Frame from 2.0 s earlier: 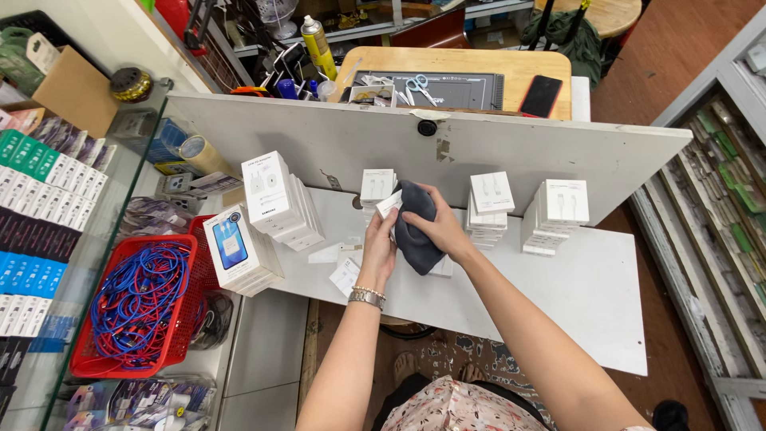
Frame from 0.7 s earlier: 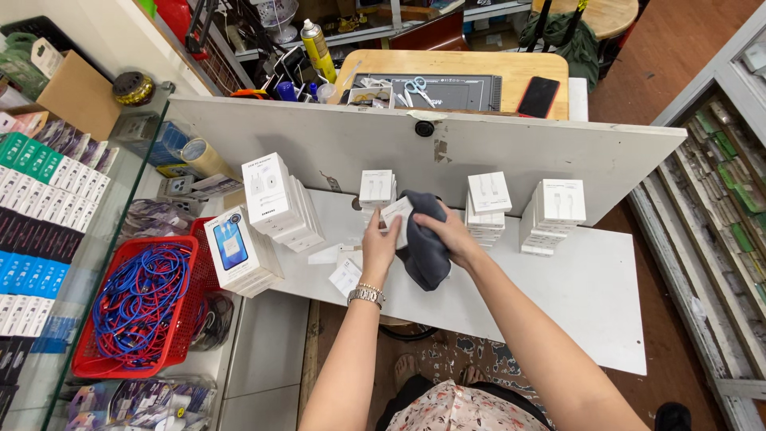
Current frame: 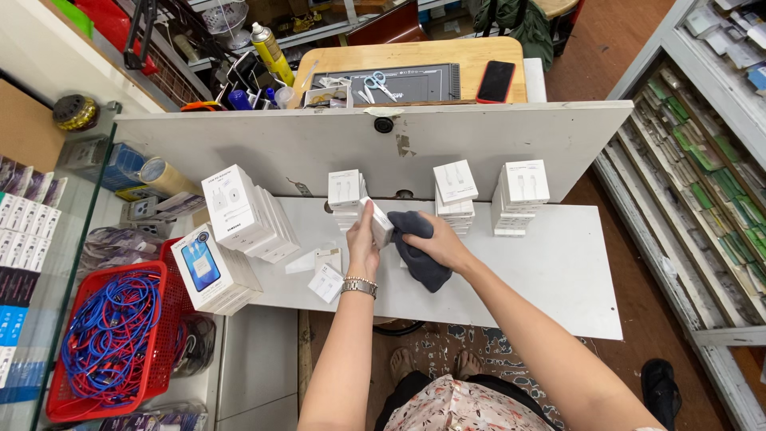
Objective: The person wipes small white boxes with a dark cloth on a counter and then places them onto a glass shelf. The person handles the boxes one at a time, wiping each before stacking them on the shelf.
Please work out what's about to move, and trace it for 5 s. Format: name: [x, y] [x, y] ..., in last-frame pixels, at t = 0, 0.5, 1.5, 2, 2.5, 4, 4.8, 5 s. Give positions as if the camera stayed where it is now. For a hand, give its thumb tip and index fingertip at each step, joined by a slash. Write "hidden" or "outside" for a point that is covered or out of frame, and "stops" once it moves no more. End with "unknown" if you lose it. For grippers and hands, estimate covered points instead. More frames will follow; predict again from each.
dark grey cloth: [419, 249] [413, 242] [479, 286] [436, 295] [423, 266] [371, 205] [351, 229] [342, 239]
small white cable box: [378, 223] [385, 224] [416, 253] [404, 239] [408, 214] stops
small white cable box: [343, 187] [343, 187] [343, 187] [343, 187] [343, 187] [360, 211] [336, 222] [329, 232]
left hand: [370, 206]/[372, 212] [382, 226]/[380, 220] [399, 242]/[394, 237] [394, 251]/[396, 251] [370, 194]/[347, 183] [353, 208]/[356, 202] [334, 224]/[341, 219] [325, 236]/[332, 234]
right hand: [403, 239]/[403, 221] [400, 222]/[409, 206] [461, 268]/[463, 250] [421, 280]/[418, 258] [401, 250]/[408, 237] [372, 188]/[371, 162] [347, 220]/[351, 194] [340, 250]/[335, 228]

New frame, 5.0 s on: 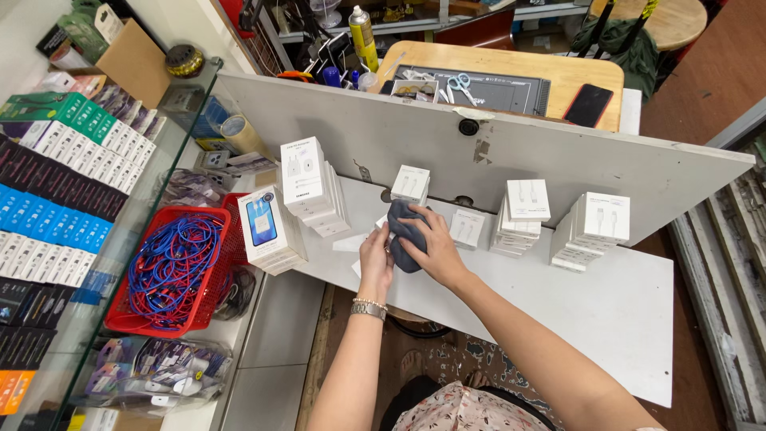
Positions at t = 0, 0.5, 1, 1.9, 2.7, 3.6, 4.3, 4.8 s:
dark grey cloth: [407, 236] [418, 241] [462, 293] [462, 300] [451, 295] [450, 203] [424, 209] [411, 222]
small white cable box: [385, 225] [399, 232] [425, 241] [466, 233] [471, 220] stops
small white cable box: [410, 182] [410, 182] [410, 182] [410, 182] [399, 175] [415, 204] [401, 200] [403, 208]
left hand: [383, 228]/[390, 228] [391, 226]/[390, 232] [414, 238]/[411, 231] [457, 244]/[454, 247] [416, 187]/[378, 159] [406, 208]/[407, 195] [413, 216]/[412, 197] [391, 207]/[400, 207]
right hand: [401, 246]/[401, 224] [410, 233]/[417, 209] [451, 264]/[456, 250] [463, 247]/[478, 248] [444, 299]/[458, 266] [450, 191]/[460, 178] [422, 194]/[430, 178] [400, 230]/[423, 188]

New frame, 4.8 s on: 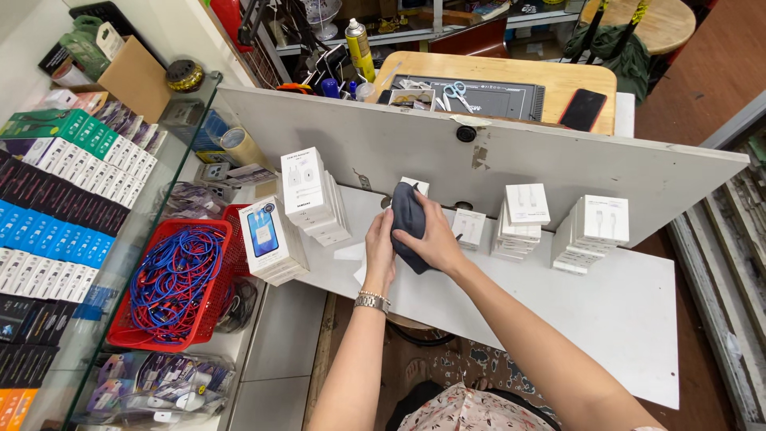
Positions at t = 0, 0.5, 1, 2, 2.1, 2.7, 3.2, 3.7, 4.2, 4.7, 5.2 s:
dark grey cloth: [409, 226] [422, 236] [417, 237] [428, 228] [433, 248] [468, 301] [468, 301] [468, 301] [468, 301] [462, 288] [435, 249]
small white cable box: [401, 213] [403, 220] [396, 218] [390, 218] [387, 219] [452, 227] [457, 222] [462, 217] stops
small white cable box: [415, 187] [415, 187] [415, 187] [415, 187] [415, 187] [415, 187] [415, 187] [402, 188] [427, 237] [409, 246] [416, 245]
left hand: [389, 212]/[398, 212] [389, 213]/[403, 209] [387, 216]/[397, 204] [362, 217]/[377, 213] [360, 216]/[374, 211] [443, 237]/[436, 222] [445, 230]/[441, 218] [415, 207]/[383, 176] [419, 238]/[392, 226] [396, 242]/[394, 233] [399, 243]/[412, 236]
right hand: [398, 234]/[420, 193] [412, 226]/[427, 208] [404, 213]/[420, 197] [429, 219]/[436, 201] [434, 238]/[440, 219] [457, 243]/[470, 227] [453, 240]/[474, 225] [438, 230]/[447, 212] [453, 240]/[447, 239] [465, 273]/[471, 259] [439, 231]/[446, 218]

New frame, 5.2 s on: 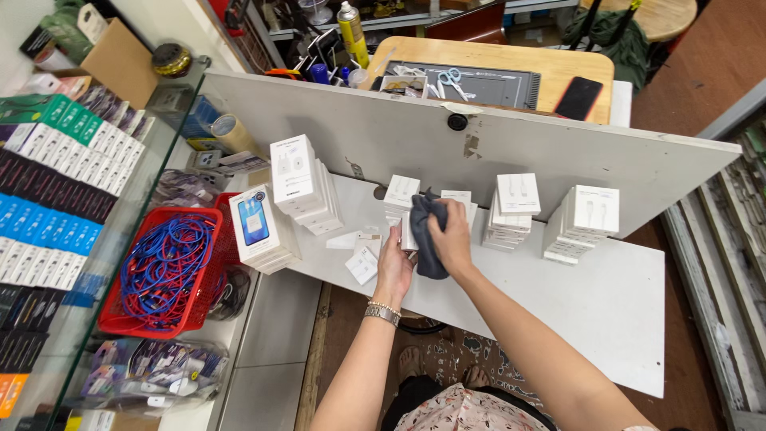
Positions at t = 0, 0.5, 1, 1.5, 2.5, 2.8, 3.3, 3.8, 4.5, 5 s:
dark grey cloth: [429, 235] [407, 235] [390, 240] [393, 231] [416, 225] [420, 227] [414, 232] [425, 248] [428, 265] [481, 297]
small white cable box: [409, 231] [388, 229] hidden hidden [388, 220] [389, 223] [394, 227] [409, 233] [400, 225] [428, 240]
left hand: [392, 229]/[406, 222] [373, 227]/[387, 216] [370, 223]/[386, 216] [380, 217]/[395, 211] [365, 216]/[379, 212] [365, 225]/[376, 218] [375, 230]/[383, 223] [396, 218]/[393, 215] [401, 211]/[380, 208] [420, 230]/[415, 222]
right hand: [432, 217]/[439, 203] [406, 215]/[416, 198] [380, 228]/[390, 195] [390, 222]/[398, 193] [417, 208]/[426, 190] [424, 207]/[429, 196] [417, 208]/[414, 202] [424, 215]/[416, 215] [428, 229]/[423, 237] [455, 253]/[453, 256]

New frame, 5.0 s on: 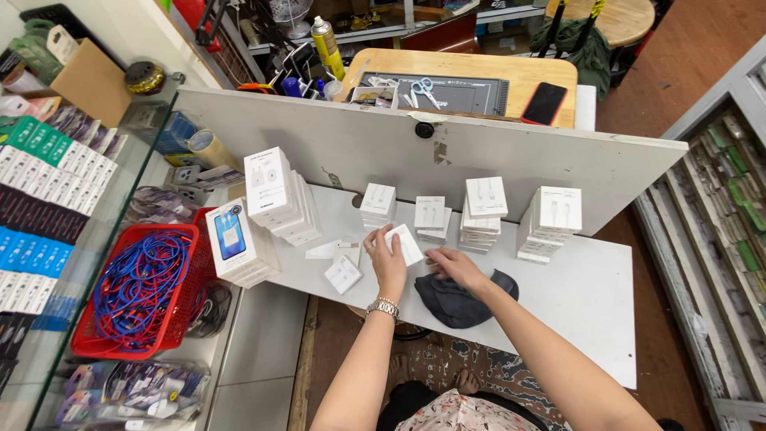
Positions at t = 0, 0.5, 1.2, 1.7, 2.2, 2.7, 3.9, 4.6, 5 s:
dark grey cloth: [462, 300] [462, 300] [462, 300] [454, 295] [403, 244] [410, 232] [401, 230] [397, 242] [461, 289]
small white cable box: [403, 245] [424, 211] [434, 209] stops
small white cable box: [378, 199] [378, 199] [378, 199] [366, 196] [369, 229] [373, 222] [376, 220] [372, 229] [393, 252]
left hand: [396, 236]/[390, 228] [411, 220]/[404, 210] [430, 218]/[427, 202] [380, 215]/[348, 187] [381, 248]/[364, 192] [385, 246]/[365, 194] [384, 235]/[375, 201] [362, 231]/[364, 219] [380, 246]/[380, 239]
right hand: [432, 257]/[431, 260] [432, 225]/[444, 215] [437, 230]/[459, 213] [429, 302]/[435, 263] [397, 239]/[408, 224] [398, 225]/[404, 216] [388, 215]/[392, 219] [383, 234]/[396, 218] [435, 289]/[440, 260]

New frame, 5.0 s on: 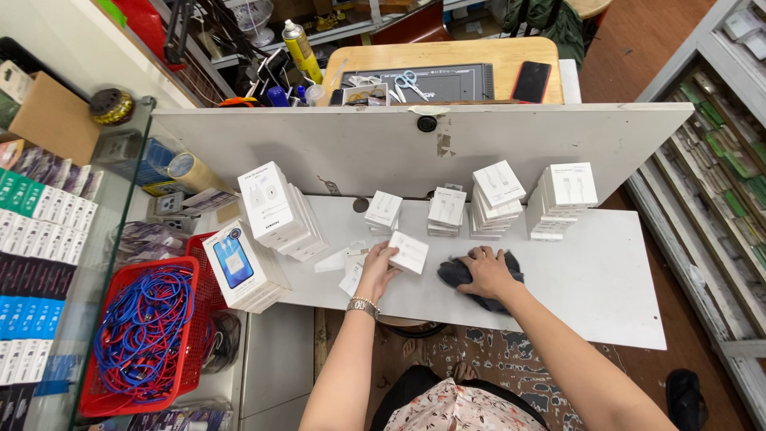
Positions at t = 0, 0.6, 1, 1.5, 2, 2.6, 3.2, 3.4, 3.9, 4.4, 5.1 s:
dark grey cloth: [481, 279] [495, 282] [477, 283] [443, 225] [444, 213] [438, 213] [435, 220] [445, 213] [466, 262] [472, 272] [456, 257]
small white cable box: [383, 208] [383, 208] [378, 205] [406, 213] [410, 223] [423, 221] [411, 221] [405, 216] [402, 244] [408, 251] [406, 252]
left hand: [394, 249]/[392, 242] [397, 246]/[389, 240] [390, 222]/[356, 198] [417, 240]/[384, 188] [430, 241]/[377, 177] [436, 241]/[391, 173] [405, 220]/[400, 201] [395, 214]/[398, 209] [394, 238]/[387, 230] [400, 243]/[384, 247] [358, 231]/[359, 233]
right hand: [458, 283]/[458, 253] [423, 268]/[427, 251] [456, 289]/[471, 255] [442, 230]/[451, 216] [441, 210]/[438, 209] [438, 205]/[431, 206] [435, 211]/[438, 202] [437, 209]/[440, 202] [459, 261]/[464, 248] [461, 269]/[470, 257] [442, 239]/[454, 231]

